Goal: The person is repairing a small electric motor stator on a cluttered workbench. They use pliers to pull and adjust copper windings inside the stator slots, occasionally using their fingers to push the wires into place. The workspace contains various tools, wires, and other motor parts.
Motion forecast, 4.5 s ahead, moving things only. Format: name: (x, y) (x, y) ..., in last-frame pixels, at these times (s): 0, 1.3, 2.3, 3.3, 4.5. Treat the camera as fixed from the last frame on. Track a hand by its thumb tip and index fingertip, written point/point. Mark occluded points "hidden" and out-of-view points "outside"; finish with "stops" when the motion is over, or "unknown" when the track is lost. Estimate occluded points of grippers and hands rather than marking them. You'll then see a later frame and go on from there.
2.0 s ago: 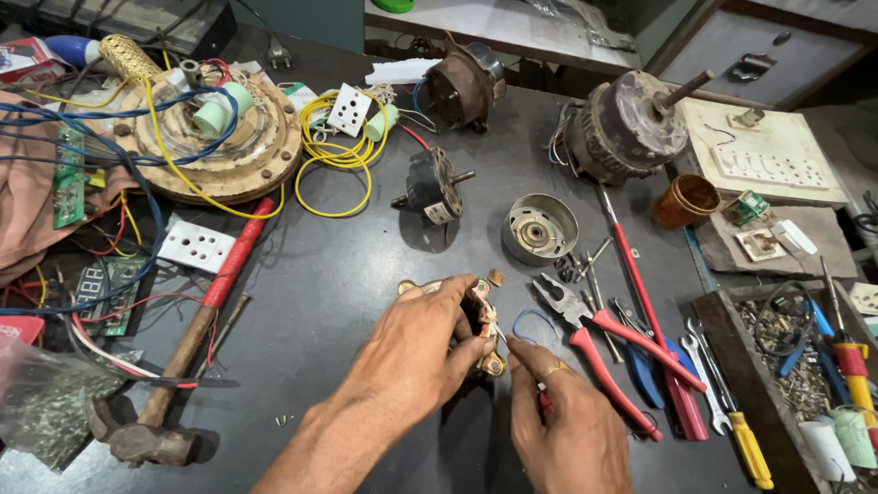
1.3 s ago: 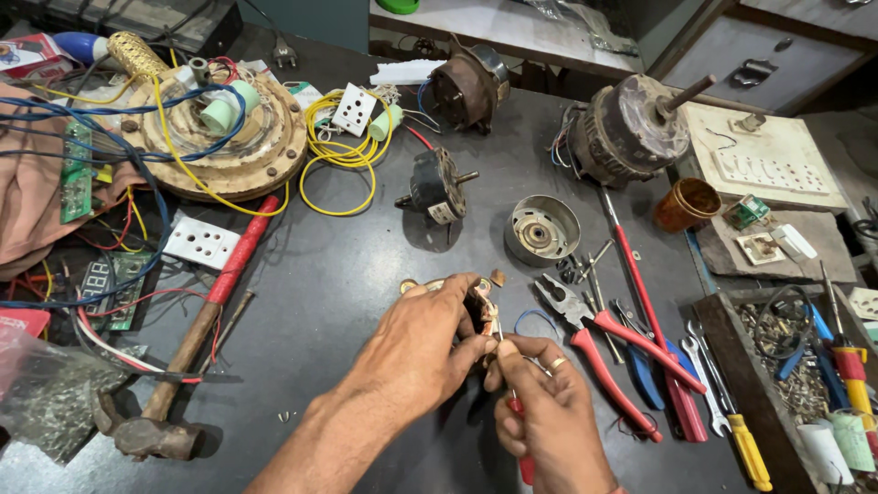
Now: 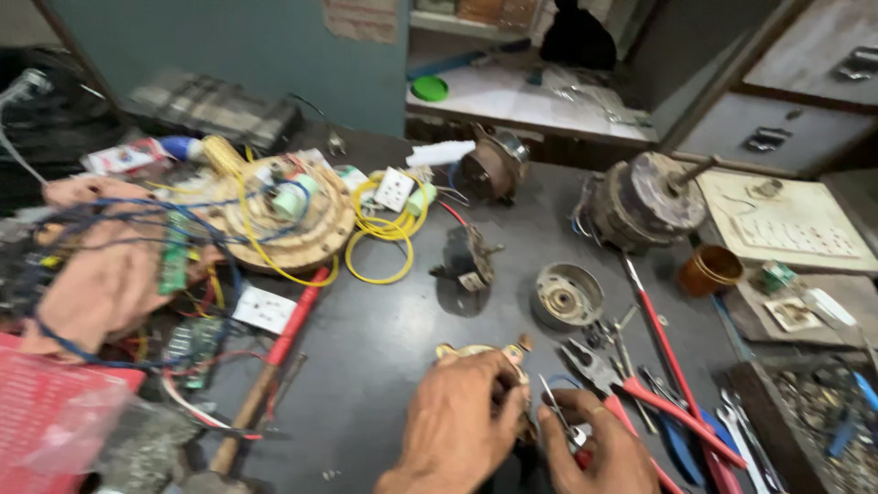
small motor stator with copper windings: (497, 391) (493, 379) (520, 367) stops
small red-handled screwdriver: (572, 438) (621, 413) (655, 379) stops
small blue-handled cutting pliers: (853, 416) (853, 416) (853, 416) outside (615, 412)
left hand: (521, 394)/(512, 377) (502, 357)/(498, 344) (544, 383)/(536, 341) (529, 368)/(530, 346) (517, 363)/(507, 336)
right hand: (545, 419)/(556, 396) (508, 389)/(513, 366) (829, 378)/(843, 373) outside (560, 403)/(576, 367)

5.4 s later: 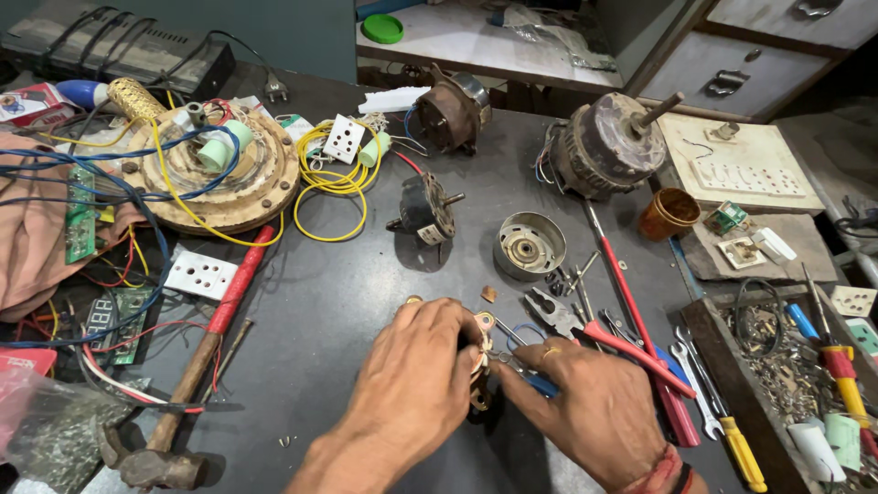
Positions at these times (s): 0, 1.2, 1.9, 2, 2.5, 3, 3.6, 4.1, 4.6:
small motor stator with copper windings: (469, 351) (458, 346) (465, 344) (463, 342) (439, 316) stops
small blue-handled cutting pliers: (536, 380) (529, 387) (517, 396) (582, 368) (514, 366) (507, 354) (502, 356) stops
left hand: (468, 359)/(463, 338) (466, 380)/(462, 300) (469, 377)/(467, 301) (476, 377)/(465, 298) (447, 344)/(443, 272) (445, 349)/(442, 274) stops
right hand: (503, 376)/(516, 353) (492, 380)/(504, 352) (509, 367)/(507, 411) (583, 332)/(561, 368) (475, 358)/(488, 332) (471, 348)/(484, 324) (469, 349)/(483, 323) (468, 346)/(484, 322) (464, 346)/(480, 329)

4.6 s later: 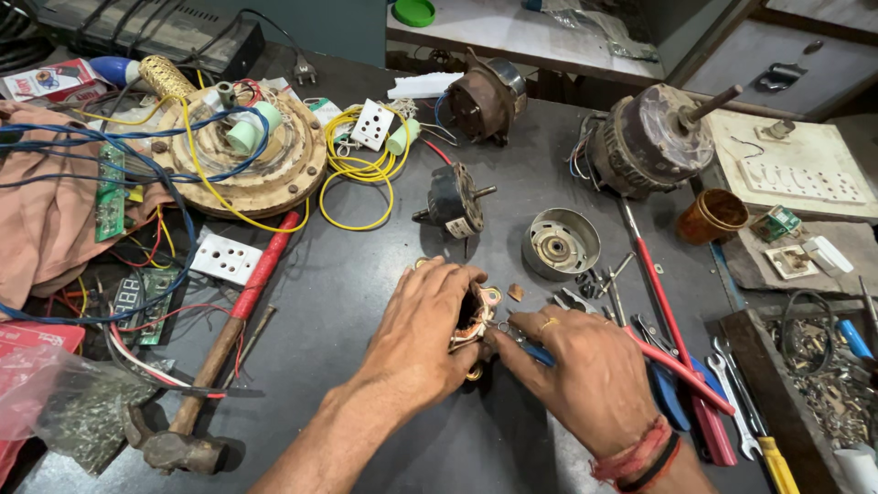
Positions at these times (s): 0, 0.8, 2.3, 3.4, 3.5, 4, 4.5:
small blue-handled cutting pliers: (534, 350) hidden (532, 354) (530, 348) (529, 348) (543, 373) (540, 365)
right hand: (498, 345)/(515, 328) (585, 302)/(565, 340) (495, 347)/(512, 327) (493, 343)/(512, 321) (496, 347)/(511, 324) (537, 329)/(530, 381) (531, 316)/(516, 323)

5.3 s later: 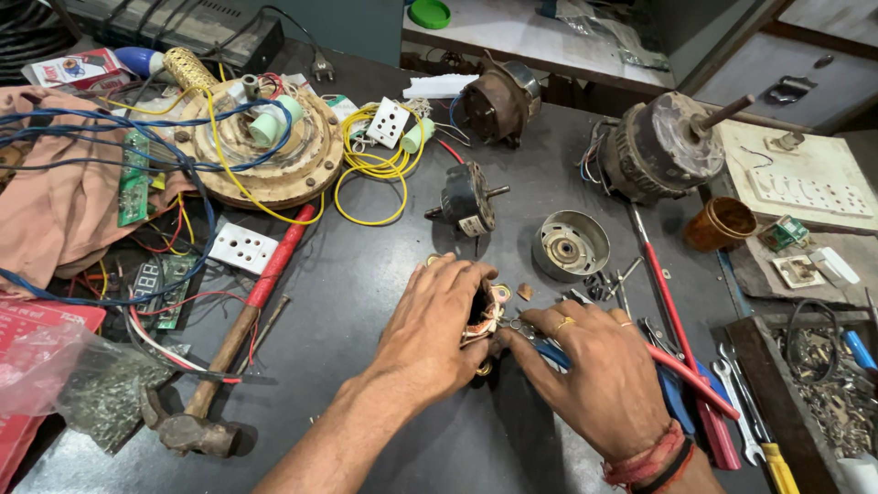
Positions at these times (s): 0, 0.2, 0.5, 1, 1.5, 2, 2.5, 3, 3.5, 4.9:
small blue-handled cutting pliers: (547, 350) (545, 350) (544, 349) (542, 354) (543, 350) (543, 345) (536, 332) (531, 334) (537, 338) (587, 341)
left hand: (481, 343)/(486, 265) (481, 345)/(486, 269) (482, 343)/(487, 268) (479, 340)/(487, 266) (480, 345)/(482, 266) (488, 324)/(487, 289) (486, 313)/(483, 295) (490, 318)/(482, 304) (484, 296)/(481, 287) (435, 300)/(423, 289)
right hand: (509, 345)/(523, 325) (508, 342)/(524, 323) (507, 343)/(524, 321) (507, 346)/(524, 337) (542, 310)/(539, 323) (507, 337)/(509, 318) (504, 321)/(500, 326) (505, 332)/(502, 343) (505, 329)/(506, 314) (549, 330)/(563, 303)

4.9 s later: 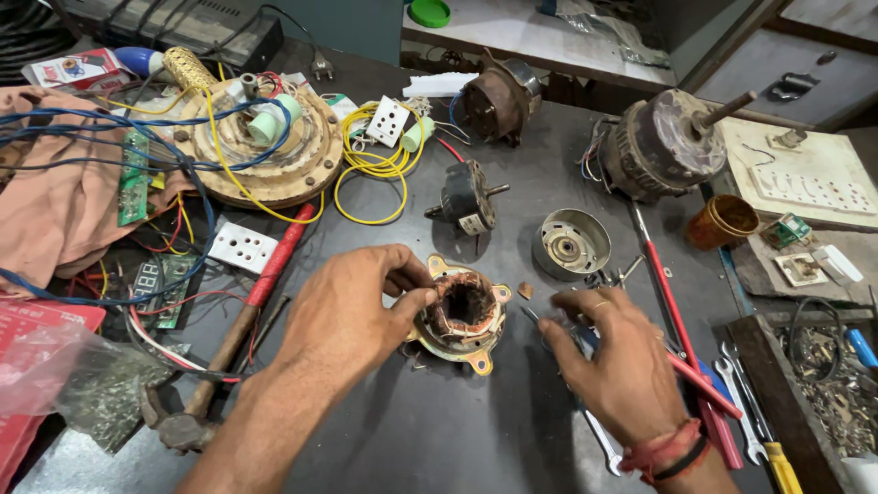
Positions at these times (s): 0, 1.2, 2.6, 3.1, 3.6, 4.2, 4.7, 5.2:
small blue-handled cutting pliers: (584, 339) (552, 386) stops
left hand: (432, 299)/(420, 288) (454, 346)/(437, 331) (387, 301)/(391, 293) (405, 354)/(385, 319) (441, 351)/(435, 329) (438, 338)/(434, 325) (444, 362)/(452, 339) (441, 358)/(441, 340)
right hand: (547, 328)/(561, 301) (575, 302)/(568, 298) (526, 322)/(521, 302) (474, 350)/(472, 319) (491, 349)/(504, 320) (493, 350)/(502, 322) (501, 355)/(506, 323) (501, 355)/(503, 318)

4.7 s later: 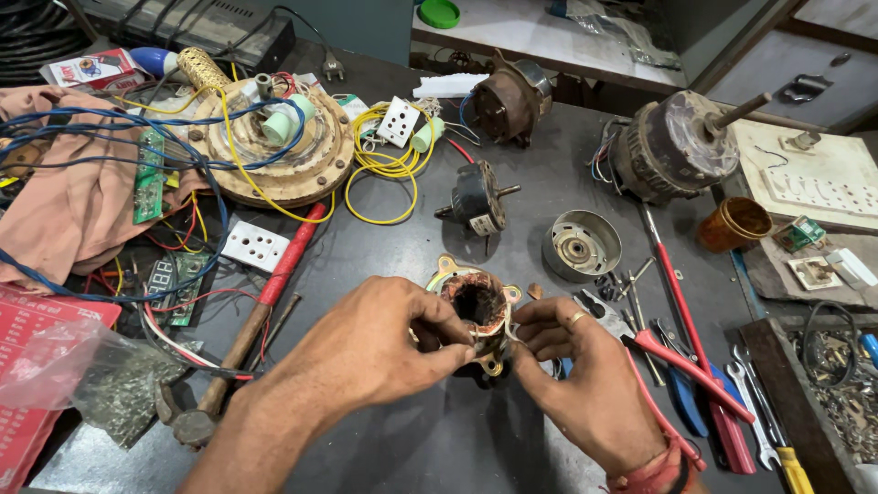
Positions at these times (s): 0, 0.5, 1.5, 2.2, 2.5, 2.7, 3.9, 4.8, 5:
left hand: (458, 359)/(466, 336) (455, 355)/(454, 338) (459, 330)/(460, 309) (464, 333)/(467, 310) (470, 327)/(473, 301) (470, 300)/(479, 286) (464, 323)/(465, 300) (460, 306)/(467, 287) (457, 298)/(468, 283)
right hand: (514, 354)/(518, 322) (514, 353)/(516, 317) (478, 355)/(490, 316) (509, 362)/(510, 331) (504, 364)/(508, 345) (515, 359)/(515, 348) (554, 320)/(552, 319) (540, 309)/(535, 299) (535, 319)/(533, 296)

